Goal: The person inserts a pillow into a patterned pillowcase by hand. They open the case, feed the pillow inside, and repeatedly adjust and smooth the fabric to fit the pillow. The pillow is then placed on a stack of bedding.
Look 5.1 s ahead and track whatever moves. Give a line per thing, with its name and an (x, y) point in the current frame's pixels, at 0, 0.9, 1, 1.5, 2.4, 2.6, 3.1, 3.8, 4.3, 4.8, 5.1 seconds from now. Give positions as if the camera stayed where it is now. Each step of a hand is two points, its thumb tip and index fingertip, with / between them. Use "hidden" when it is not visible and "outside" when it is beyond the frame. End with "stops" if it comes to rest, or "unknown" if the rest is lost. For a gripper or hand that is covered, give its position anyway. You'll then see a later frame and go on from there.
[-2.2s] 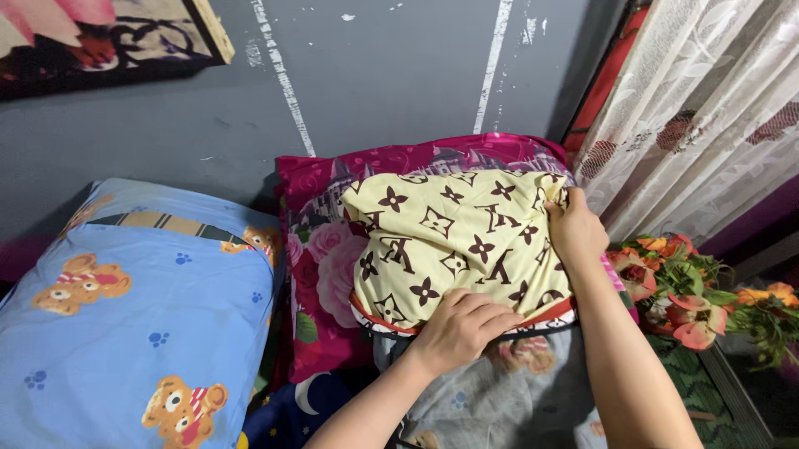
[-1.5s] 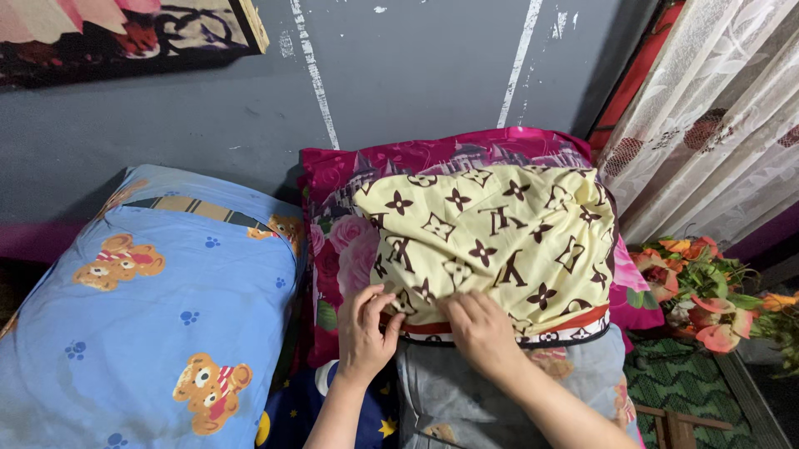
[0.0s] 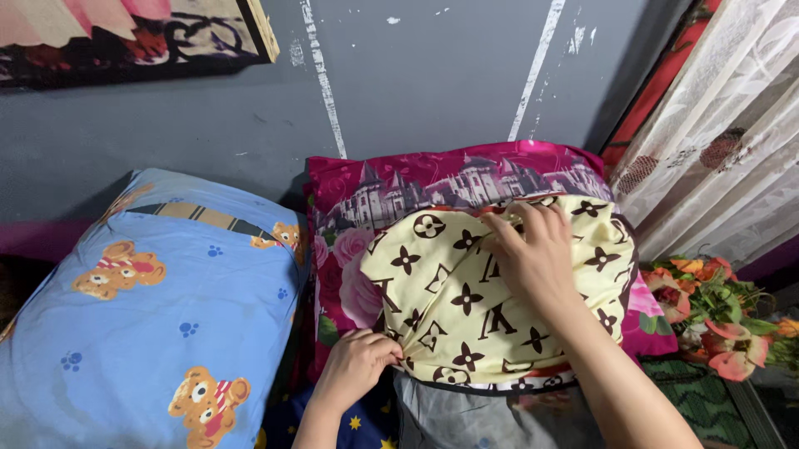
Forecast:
cream and brown monogram pillowcase: (493, 297) (483, 311) (477, 307) (489, 295) (489, 283) (492, 294) (513, 285) (498, 277) (508, 298) (502, 301) (493, 305)
faded blue teddy bear pillow: (499, 418) (508, 430) (507, 429) (514, 419) (523, 419) (533, 419) (542, 413) (527, 422) (520, 421) (520, 425) (511, 427)
left hand: (396, 356)/(395, 352) (409, 369)/(406, 373) (412, 369)/(405, 374) (375, 248)/(367, 239) (480, 282)/(480, 272) (547, 248)/(574, 244) (601, 191)/(601, 191) (547, 337)/(536, 334) (463, 344)/(454, 331) (416, 375)/(410, 375) (408, 389)/(401, 390)
right hand: (491, 245)/(494, 220) (576, 349)/(576, 343) (600, 318)/(602, 312) (575, 212)/(571, 195) (621, 305)/(620, 308) (622, 287)/(636, 267) (650, 250)/(655, 254) (608, 353)/(611, 342) (641, 370)/(631, 357) (614, 330)/(603, 317) (628, 359)/(615, 342)

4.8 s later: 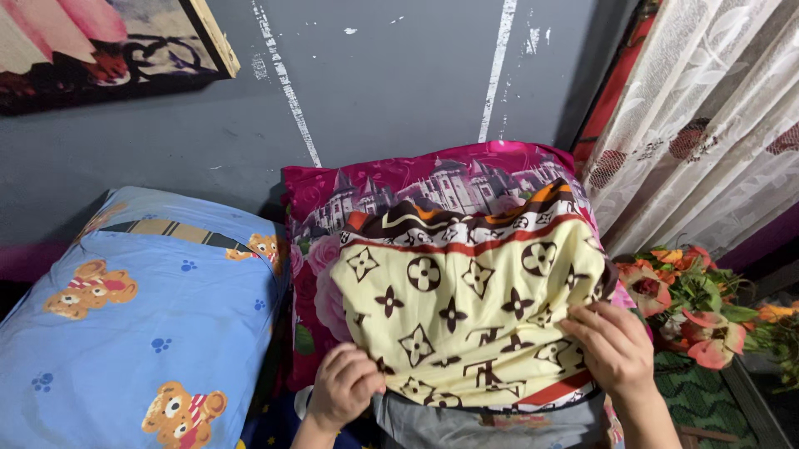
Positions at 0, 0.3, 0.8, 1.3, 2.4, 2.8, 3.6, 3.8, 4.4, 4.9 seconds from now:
cream and brown monogram pillowcase: (468, 303) (466, 307) (460, 307) (471, 315) (448, 205) (456, 225) (439, 281) (452, 282) (449, 274) (449, 265)
faded blue teddy bear pillow: (487, 427) (484, 429) (489, 444) outside (464, 356) (482, 378) (474, 421) (494, 420) (465, 409) (470, 404)
left hand: (387, 380)/(380, 381) (384, 395)/(376, 396) (399, 407)/(381, 400) (398, 432)/(389, 428) (368, 251)/(347, 244) (435, 283)/(448, 265) (411, 390)/(391, 360) (479, 419)/(477, 383) (513, 378)/(540, 340) (519, 369)/(536, 315)
right hand: (578, 327)/(566, 315) (598, 355)/(584, 339) (583, 393)/(605, 350) (587, 437)/(590, 419) (545, 289)/(570, 248) (558, 305)/(570, 307) (569, 380)/(552, 288) (552, 294)/(567, 252) (563, 281)/(563, 282) (565, 272)/(569, 267)

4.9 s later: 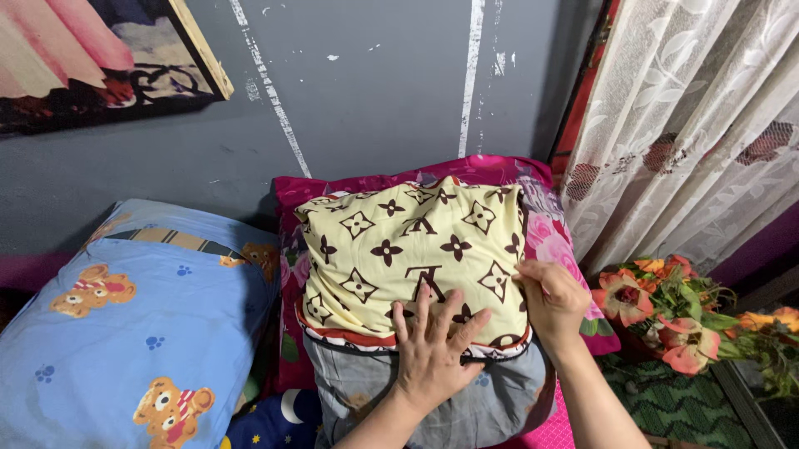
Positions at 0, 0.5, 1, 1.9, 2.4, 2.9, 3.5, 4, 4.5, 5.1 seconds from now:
cream and brown monogram pillowcase: (415, 264) (414, 264) (418, 275) (413, 295) (413, 292) (391, 301) (396, 262) (377, 86) (320, 234) (312, 249)
faded blue teddy bear pillow: (431, 393) (429, 392) (402, 387) (446, 423) (455, 425) (444, 444) (461, 407) (578, 238) (481, 268) (481, 276)
left hand: (481, 363)/(489, 308) (479, 363)/(485, 307) (468, 400)/(470, 386) (352, 418)/(356, 413) (407, 399)/(421, 381) (415, 326)/(487, 310) (429, 210)/(408, 227) (240, 109)/(225, 114) (301, 292)/(302, 289) (378, 194)/(364, 179)
right hand: (521, 270)/(523, 265) (507, 278)/(513, 270) (494, 325)/(535, 265) (494, 338)/(530, 282) (499, 361)/(514, 306) (478, 404)/(475, 357) (538, 403)/(528, 362) (602, 294)/(600, 284) (454, 393)/(430, 372) (507, 204)/(519, 158)

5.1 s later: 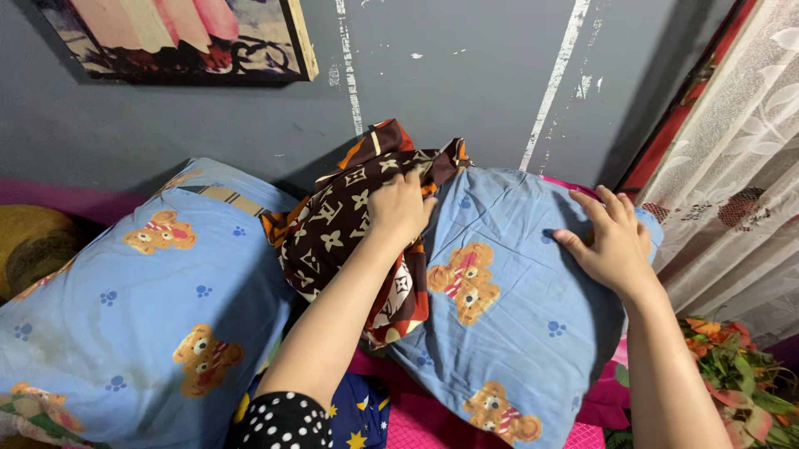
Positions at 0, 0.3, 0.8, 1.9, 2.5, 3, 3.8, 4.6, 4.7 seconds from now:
cream and brown monogram pillowcase: (353, 237) (366, 232) (418, 245) (424, 277) (430, 257) (441, 279) (452, 274) (451, 288) (452, 282)
faded blue teddy bear pillow: (512, 299) (517, 307) (529, 364) (535, 379) (561, 332) (628, 257) (612, 283) (562, 396) (563, 397)
left hand: (427, 197)/(416, 181) (507, 199)/(505, 191) (618, 286)/(631, 284) (457, 378)/(447, 380) (459, 380)/(445, 375) (446, 401)/(440, 394) (390, 362)/(381, 362) (390, 363)/(375, 353) (412, 362)/(398, 349)
right hand: (554, 233)/(576, 190) (565, 237)/(595, 223) (615, 253)/(617, 224) (501, 193)/(505, 183) (490, 149)/(494, 151) (530, 199)/(534, 196) (471, 279)/(474, 266) (597, 275)/(611, 245) (607, 302)/(623, 273)

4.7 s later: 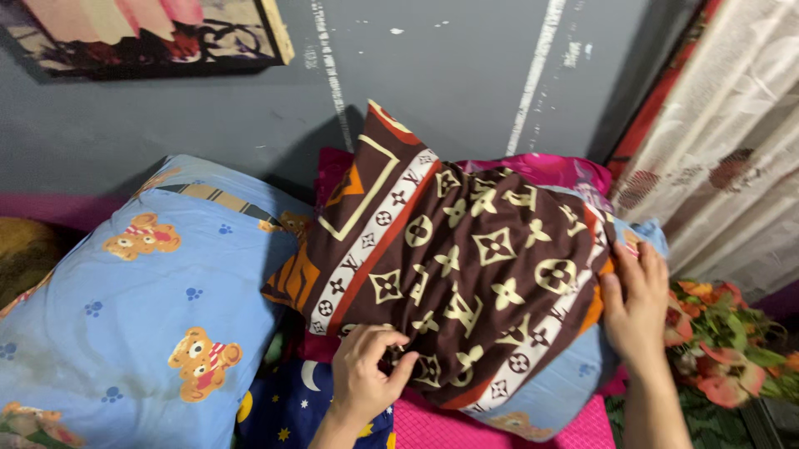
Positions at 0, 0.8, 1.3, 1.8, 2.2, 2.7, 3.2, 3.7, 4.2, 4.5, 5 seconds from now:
cream and brown monogram pillowcase: (449, 268) (460, 263) (463, 280) (456, 286) (456, 290) (472, 301) (638, 130) (456, 151) (461, 146) (454, 149) (469, 182)
faded blue teddy bear pillow: (568, 374) (541, 412) (558, 406) (575, 385) (591, 372) (628, 351) outside (477, 297) (500, 305) (495, 303) (465, 343)
left hand: (415, 353)/(400, 341) (618, 347)/(605, 346) (505, 412)/(485, 411) (476, 437)/(479, 437) (549, 292)/(556, 250) (571, 260)/(577, 229) (595, 10)/outside (358, 262)/(367, 252) (525, 198)/(535, 192) (539, 193)/(533, 192) (499, 269)/(487, 272)
right hand: (605, 275)/(620, 245) (589, 337)/(607, 314) (629, 310)/(666, 282) (611, 268)/(649, 253) (619, 302)/(620, 284) (559, 377)/(592, 334) (669, 273)/(737, 276) (492, 374)/(470, 373) (514, 410)/(521, 384) (563, 367)/(599, 310) (523, 348)/(536, 301)

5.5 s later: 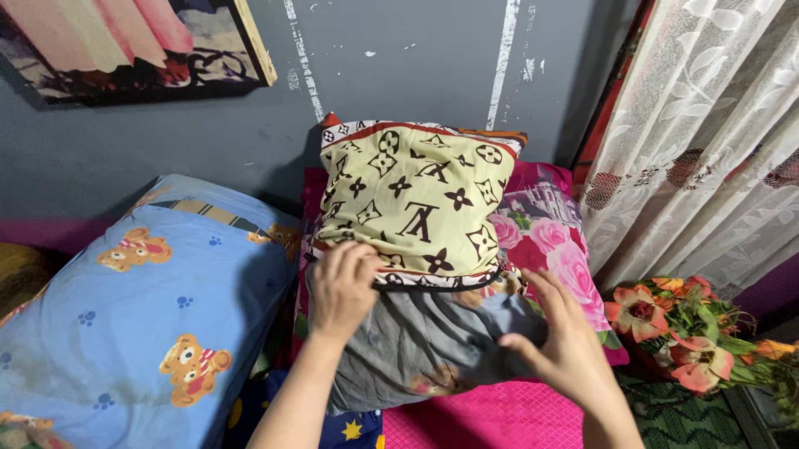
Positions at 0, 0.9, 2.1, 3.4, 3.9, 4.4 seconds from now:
cream and brown monogram pillowcase: (416, 203) (414, 231) (433, 217) (428, 221) (431, 230) (430, 246)
faded blue teddy bear pillow: (431, 337) (431, 362) (447, 366) (466, 359) (418, 367) (481, 368)
left hand: (359, 271)/(370, 262) (354, 349)/(346, 347) (348, 208)/(343, 204) (450, 316)/(443, 286) (505, 352)/(508, 345) (382, 375)/(379, 371)
right hand: (500, 341)/(526, 277) (496, 317)/(503, 285) (526, 204)/(553, 148) (524, 408)/(563, 350) (532, 368)/(553, 341) (547, 364)/(568, 339)

